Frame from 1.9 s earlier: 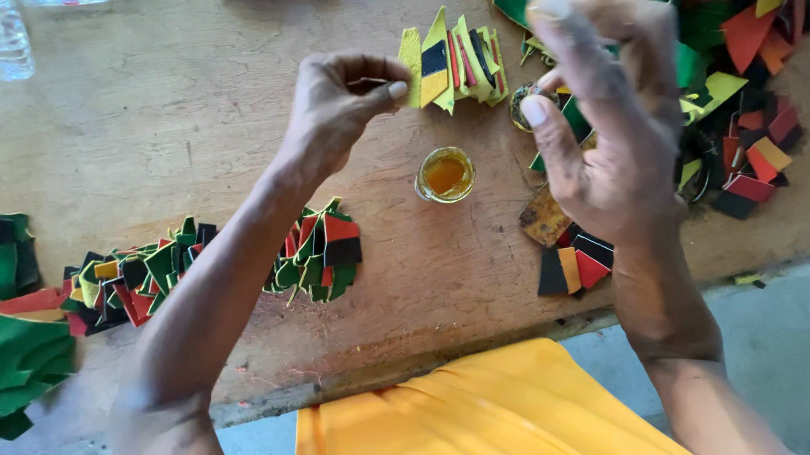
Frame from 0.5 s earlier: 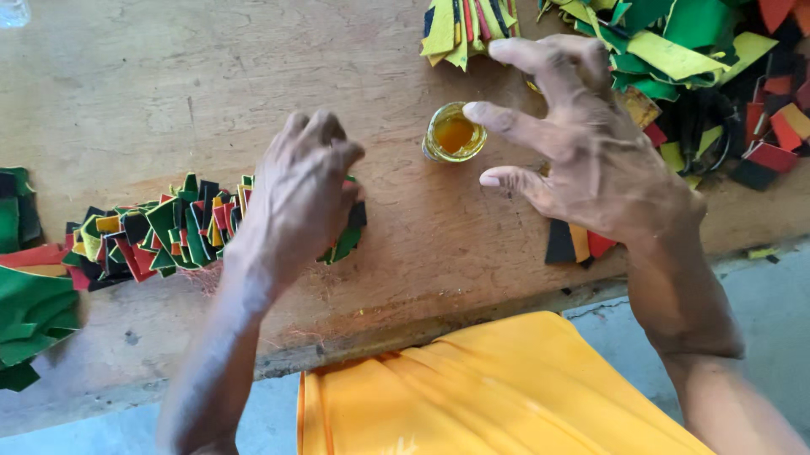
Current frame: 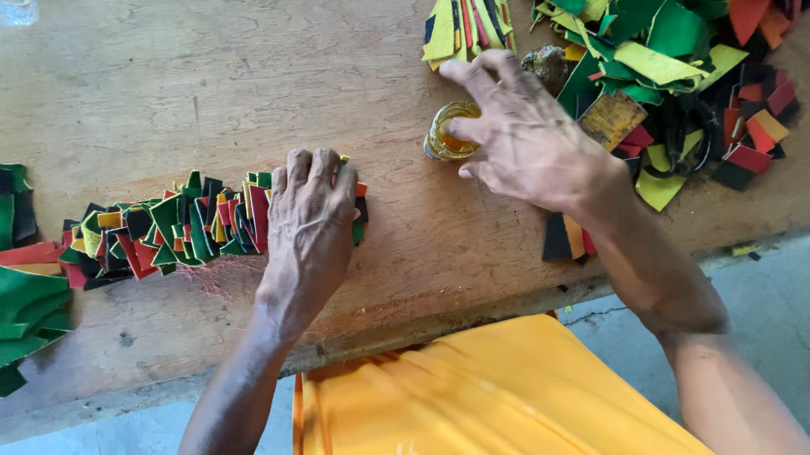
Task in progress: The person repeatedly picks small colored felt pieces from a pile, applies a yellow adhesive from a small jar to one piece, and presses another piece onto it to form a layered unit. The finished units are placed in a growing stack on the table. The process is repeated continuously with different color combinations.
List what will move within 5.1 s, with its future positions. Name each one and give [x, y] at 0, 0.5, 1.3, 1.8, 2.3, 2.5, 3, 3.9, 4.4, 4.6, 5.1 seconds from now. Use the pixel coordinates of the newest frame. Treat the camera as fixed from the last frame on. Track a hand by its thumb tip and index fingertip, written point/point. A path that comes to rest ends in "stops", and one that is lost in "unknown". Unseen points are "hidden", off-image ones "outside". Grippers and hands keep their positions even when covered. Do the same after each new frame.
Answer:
red and black rectangular felt piece: [359, 201] [378, 171] [395, 158] [401, 156] [411, 168] [398, 126] [405, 53] [426, 29] [427, 44] stops
left hand: [341, 208]/[346, 178] [354, 175]/[356, 166] [385, 161]/[382, 128] [389, 161]/[388, 124] [400, 178]/[390, 116] [399, 162]/[380, 146] [415, 64]/[411, 47] [417, 73]/[433, 34] [422, 90]/[429, 52] [427, 90]/[433, 50] [355, 190]/[356, 168]
right hand: [466, 176]/[455, 130] [489, 186]/[482, 139] [439, 241]/[418, 153] [437, 197]/[427, 128] [444, 137]/[420, 94] [516, 72]/outside [532, 88]/[557, 23] [532, 93]/[567, 20] [525, 95]/[555, 22] [516, 105]/[538, 22] [490, 190]/[476, 119]

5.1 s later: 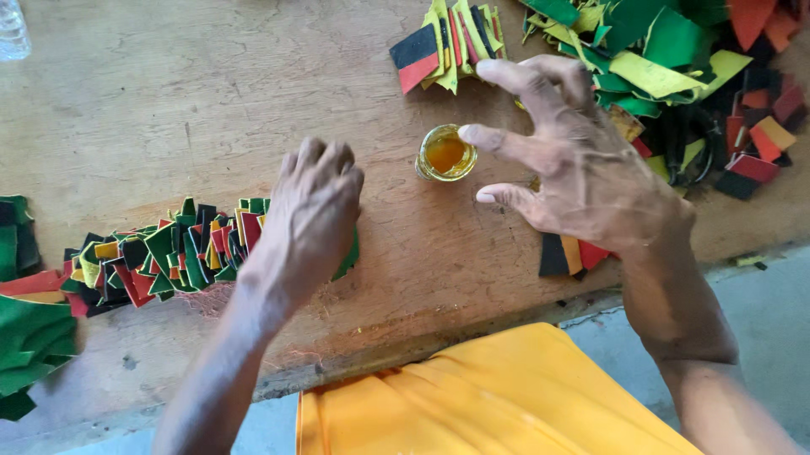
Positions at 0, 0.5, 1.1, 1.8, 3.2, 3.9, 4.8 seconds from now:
green felt piece with yellow back: [348, 253] [352, 233] [347, 238] [345, 211] [373, 180] [355, 118] [422, 50]
left hand: [350, 206]/[350, 185] [333, 237]/[338, 191] [341, 217]/[332, 194] [352, 200]/[334, 159] [367, 161]/[358, 109] [382, 137]/[365, 125] [413, 80]/[411, 45]
right hand: [483, 208]/[466, 139] [457, 199]/[447, 156] [477, 190]/[468, 149] [455, 219]/[453, 138] [422, 229]/[404, 170] [543, 102]/[584, 16] [538, 135]/[577, 64]

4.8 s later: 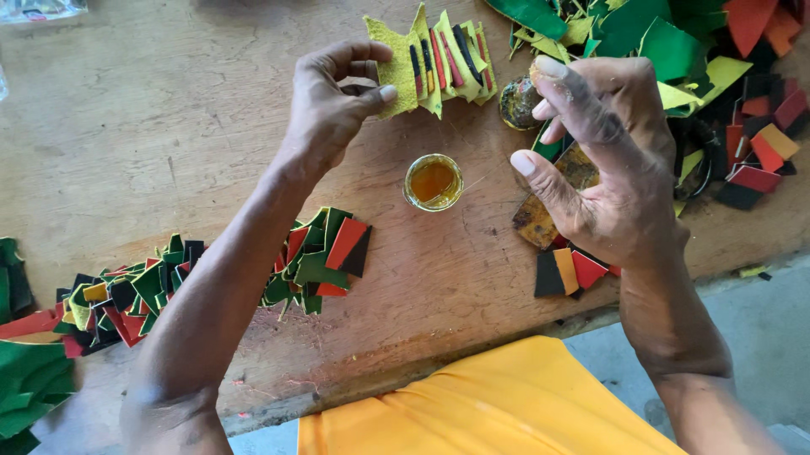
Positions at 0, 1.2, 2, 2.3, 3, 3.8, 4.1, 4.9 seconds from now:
green felt piece with yellow back: [395, 68] [371, 112] stops
red and black tapered felt piece: [349, 245] [350, 241] [333, 226] [336, 229] [341, 232] [332, 207] [334, 214] [358, 105]
left hand: [393, 92]/[390, 56] [330, 245]/[343, 208] [330, 208]/[326, 199] [351, 219]/[335, 186] [355, 212]/[348, 178] [350, 192]/[342, 154] [351, 193]/[343, 155] [373, 140]/[372, 110]
right hand: [512, 154]/[544, 87] [442, 218]/[429, 171] [496, 243]/[575, 160] [411, 294]/[390, 184] [403, 266]/[381, 194] [402, 239]/[369, 221] [415, 226]/[379, 221] [485, 189]/[498, 132]

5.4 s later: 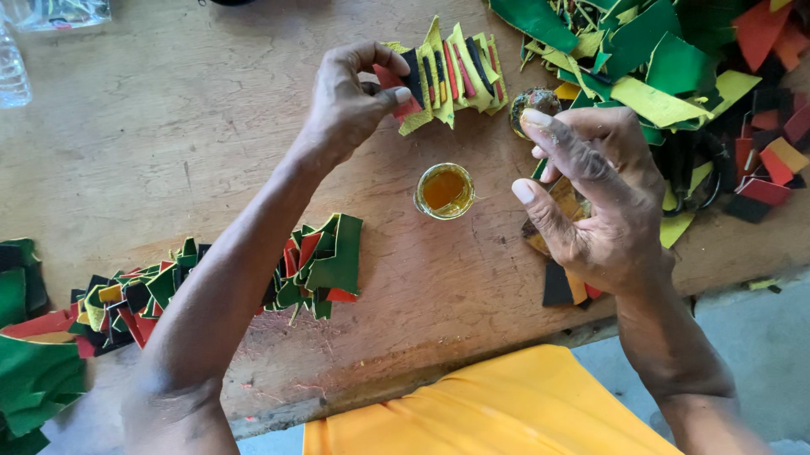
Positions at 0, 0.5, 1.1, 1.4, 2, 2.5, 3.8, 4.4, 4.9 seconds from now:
pointed green felt piece with yellow back: [339, 258] [339, 258] [346, 255] [324, 250] [337, 241] [367, 245] [356, 214] [354, 199] [367, 214]
left hand: [409, 92]/[405, 72] [415, 93]/[404, 62] [342, 227]/[342, 203] [319, 232]/[314, 210] [340, 212]/[325, 195] [366, 214]/[362, 180] [353, 182]/[343, 146] [350, 171]/[339, 136] [360, 185]/[352, 148]
right hand: [515, 184]/[532, 123] [484, 207]/[482, 142] [450, 226]/[438, 174] [470, 215]/[446, 168] [439, 262]/[441, 188] [407, 281]/[388, 179] [426, 235]/[385, 240] [414, 268]/[372, 263] [436, 193]/[381, 209]

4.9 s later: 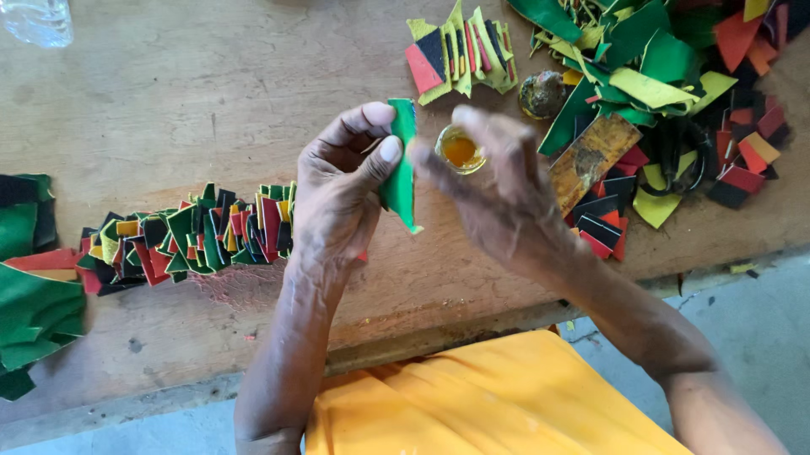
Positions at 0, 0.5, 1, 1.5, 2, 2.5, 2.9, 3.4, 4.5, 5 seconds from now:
pointed green felt piece with yellow back: [401, 166] [397, 150] [391, 93] [397, 65] [436, 54] [436, 58] [420, 56] stops
black felt piece with red triangle: [363, 255] [363, 255] [363, 255] [363, 255] [363, 255] [363, 255] [363, 255] [350, 220] [357, 166] [392, 166]
left hand: [391, 145]/[385, 112] [387, 142]/[368, 104] [376, 131]/[364, 110] [375, 76]/[352, 14] [412, 68]/[400, 37] [417, 71]/[401, 42] [390, 154]/[393, 137] [326, 229]/[341, 192] [385, 193]/[369, 161] [400, 178]/[389, 145]
right hand: [456, 164]/[415, 160] [442, 190]/[417, 177] [534, 153]/[547, 110] [576, 149]/[607, 100] [586, 147]/[622, 99] [560, 149]/[582, 98] [478, 199]/[482, 90] [450, 200]/[432, 117] [464, 198]/[476, 119] [432, 251]/[423, 134]

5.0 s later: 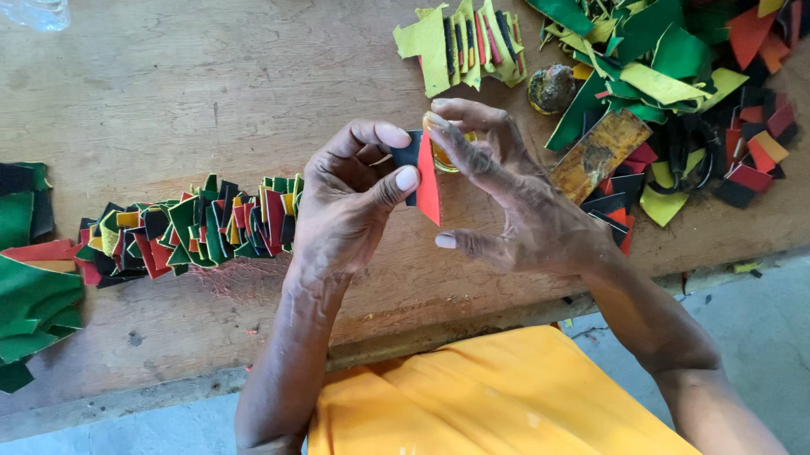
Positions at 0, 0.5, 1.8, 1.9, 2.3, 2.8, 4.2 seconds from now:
black felt piece with red triangle: [418, 168] [418, 162] [397, 89] [412, 76] [420, 66] [420, 69] [426, 54]
long green felt strip: hidden hidden [350, 228] [350, 228] [350, 228] [350, 228] [368, 205]
left hand: [409, 175]/[398, 141] [413, 176]/[400, 130] [408, 125]/[405, 96] [399, 142]/[410, 90] [418, 82]/[418, 52] [417, 89]/[420, 68] [343, 203]/[361, 187]
right hand: [439, 250]/[435, 130] [438, 222]/[435, 130] [502, 119]/[523, 45] [505, 132]/[525, 62] [513, 141]/[527, 85] [506, 151]/[521, 86] [486, 196]/[466, 152]

